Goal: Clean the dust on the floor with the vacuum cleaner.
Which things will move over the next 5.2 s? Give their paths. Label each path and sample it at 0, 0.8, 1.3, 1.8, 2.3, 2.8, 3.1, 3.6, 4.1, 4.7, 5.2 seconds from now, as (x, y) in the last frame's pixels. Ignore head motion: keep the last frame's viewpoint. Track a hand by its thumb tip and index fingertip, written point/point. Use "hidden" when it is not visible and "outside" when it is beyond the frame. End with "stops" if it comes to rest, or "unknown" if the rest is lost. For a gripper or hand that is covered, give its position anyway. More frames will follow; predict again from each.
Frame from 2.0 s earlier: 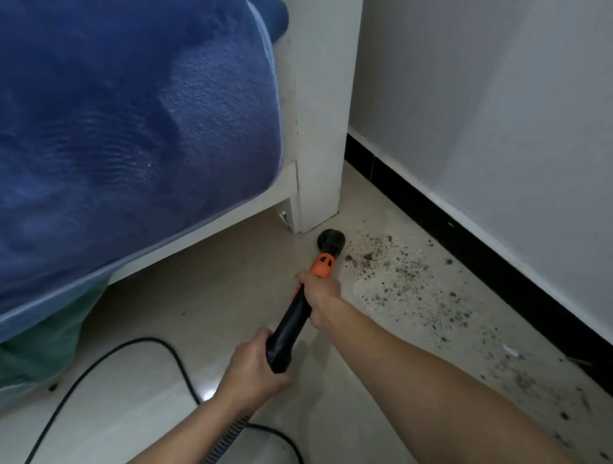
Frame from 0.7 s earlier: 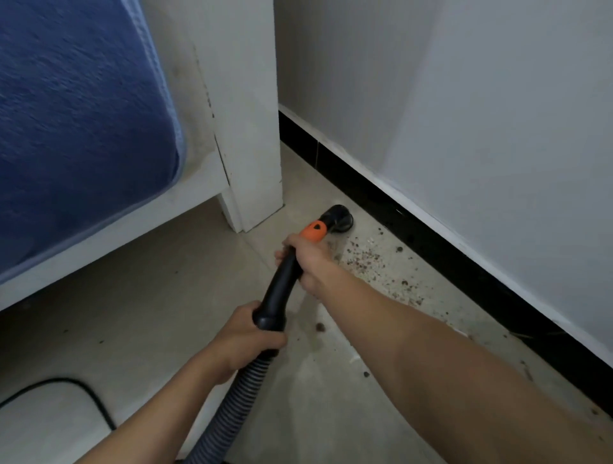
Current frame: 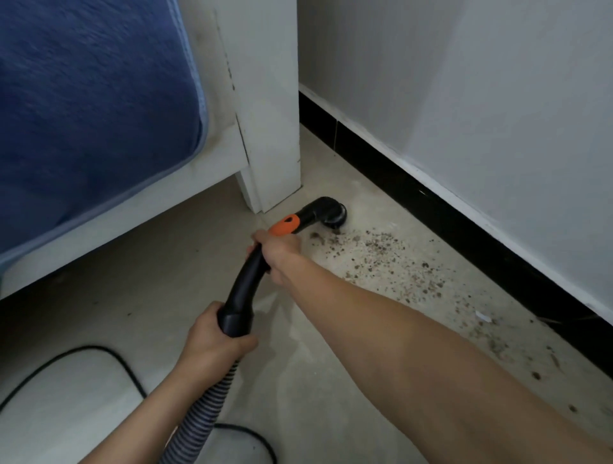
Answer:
black and orange vacuum wand with brush nozzle and hose: (259, 261) (248, 320) (257, 356) (286, 341) (337, 285) (276, 314) (237, 328) (235, 384) (328, 356) (391, 316) (309, 376)
left hand: (256, 342)/(241, 321) (164, 350)/(162, 338) (274, 294)/(271, 299) (265, 297)/(271, 303) (258, 441)/(262, 404) outside/(207, 424) outside/(187, 424) (148, 401)/(160, 376) (238, 386)/(242, 368) (315, 363)/(312, 345) (221, 423)/(218, 403)
right hand: (251, 236)/(260, 239) (226, 303)/(231, 304) (244, 443)/(260, 417) (251, 391)/(265, 386) (296, 298)/(304, 296) (258, 308)/(265, 302) (222, 321)/(230, 315) (250, 365)/(240, 372) (361, 327)/(348, 331) (409, 277)/(408, 286) (331, 343)/(327, 353)

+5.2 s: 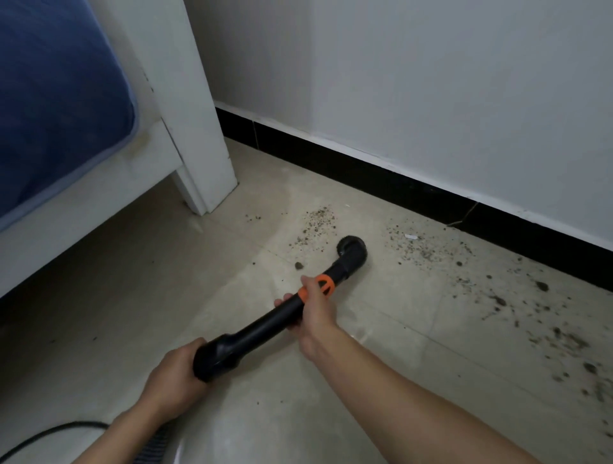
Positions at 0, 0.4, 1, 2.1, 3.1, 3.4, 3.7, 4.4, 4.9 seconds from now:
black and orange vacuum wand with brush nozzle and hose: (285, 314) (313, 264) (298, 280) (230, 246) (262, 294) (257, 310) (200, 396) (237, 265) (182, 341)
left hand: (218, 378)/(210, 368) (274, 345)/(268, 327) (259, 357)/(250, 346) (217, 314)/(206, 303) (208, 372)/(208, 359) (211, 402)/(209, 387) outside (212, 343)/(203, 324) (132, 453)/(143, 422)
right hand: (296, 281)/(295, 292) (313, 225)/(316, 234) (302, 238)/(303, 245) (220, 215)/(227, 220) (256, 267)/(259, 271) (255, 278)/(259, 281) (190, 373)/(192, 376) (233, 235)/(237, 239) (176, 309)/(182, 317)

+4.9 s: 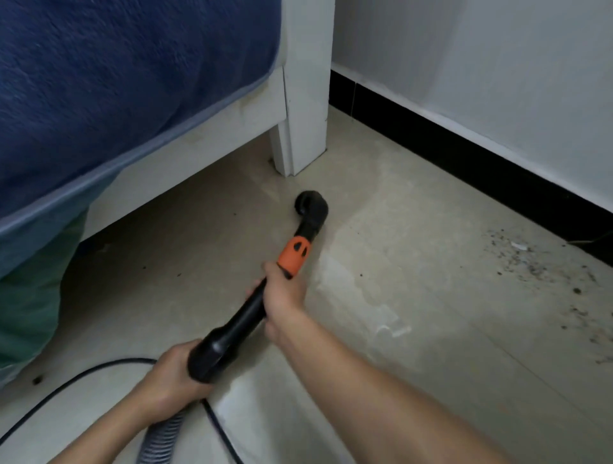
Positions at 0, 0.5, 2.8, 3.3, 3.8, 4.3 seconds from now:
black and orange vacuum wand with brush nozzle and hose: (262, 298) (287, 322) hidden outside (607, 455) outside
right hand: (260, 266)/(264, 275) (294, 290)/(295, 300) unknown

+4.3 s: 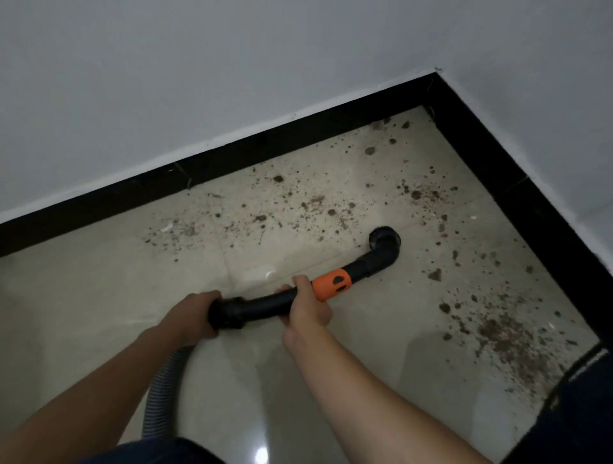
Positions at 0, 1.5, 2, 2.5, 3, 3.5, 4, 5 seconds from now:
black and orange vacuum wand with brush nozzle and hose: (292, 300) (269, 288) (361, 258) (396, 250) (416, 185) (392, 175) (400, 197) (362, 235)
left hand: (215, 335)/(219, 313) (207, 348)/(215, 317) (303, 320)/(303, 294) (339, 310)/(336, 283) (389, 247)/(375, 225) (364, 242)/(356, 224) (357, 264)/(355, 242) (308, 302)/(311, 282)
right hand: (287, 282)/(289, 286) (261, 268)/(264, 276) (359, 233)/(364, 240) (392, 220)/(395, 232) (414, 154)/(416, 164) (384, 145)/(387, 154) (392, 169)/(395, 175) (358, 209)/(363, 216)

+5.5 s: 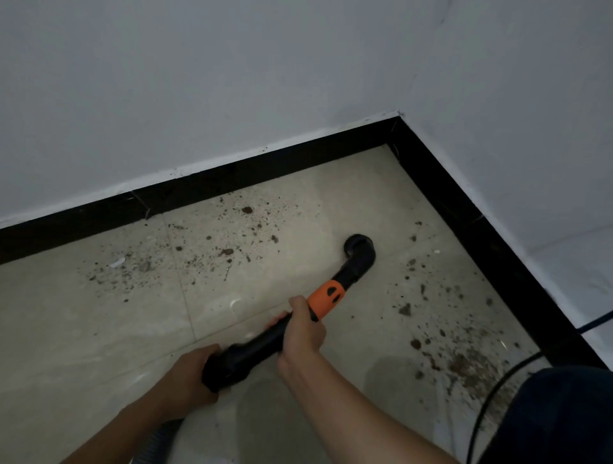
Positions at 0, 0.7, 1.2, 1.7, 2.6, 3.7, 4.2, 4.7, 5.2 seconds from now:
black and orange vacuum wand with brush nozzle and hose: (287, 327) (247, 266) (246, 337) (225, 301) (265, 318) (252, 261) (134, 335) (184, 336) (198, 301)
left hand: (211, 397)/(215, 377) (213, 359)/(211, 337) (171, 435)/(174, 410) (189, 401)/(185, 377) (207, 414)/(212, 386) (209, 343)/(200, 321) (113, 454)/(109, 432) (144, 444)/(133, 429) (176, 406)/(168, 389)
right hand: (283, 303)/(287, 310) (237, 239)/(244, 244) (232, 315)/(239, 321) (209, 276)/(214, 280) (254, 289)/(258, 297) (241, 233)/(250, 237) (100, 315)/(114, 311) (165, 312)/(173, 315) (178, 280)/(183, 280)

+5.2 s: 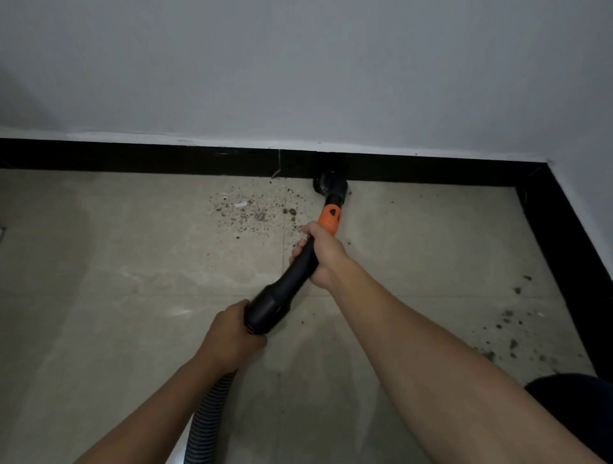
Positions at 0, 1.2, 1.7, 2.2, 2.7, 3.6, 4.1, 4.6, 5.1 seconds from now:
black and orange vacuum wand with brush nozzle and hose: (307, 260) (271, 271) (269, 323) (258, 312) (268, 260) (254, 292) (211, 317) (239, 262) (283, 285)
left hand: (260, 341)/(259, 323) (235, 360)/(228, 338) (197, 404)/(197, 380) (201, 402)/(195, 378) (225, 340)/(218, 318) (212, 388)/(203, 363) (187, 422)/(178, 400) (208, 339)/(198, 317) (227, 353)/(223, 328)
right hand: (298, 236)/(302, 238) (262, 244)/(267, 246) (265, 293)/(270, 299) (244, 286)/(251, 290) (259, 236)/(264, 238) (240, 266)/(248, 270) (192, 289)/(201, 291) (228, 241)/(235, 243) (277, 257)/(283, 263)

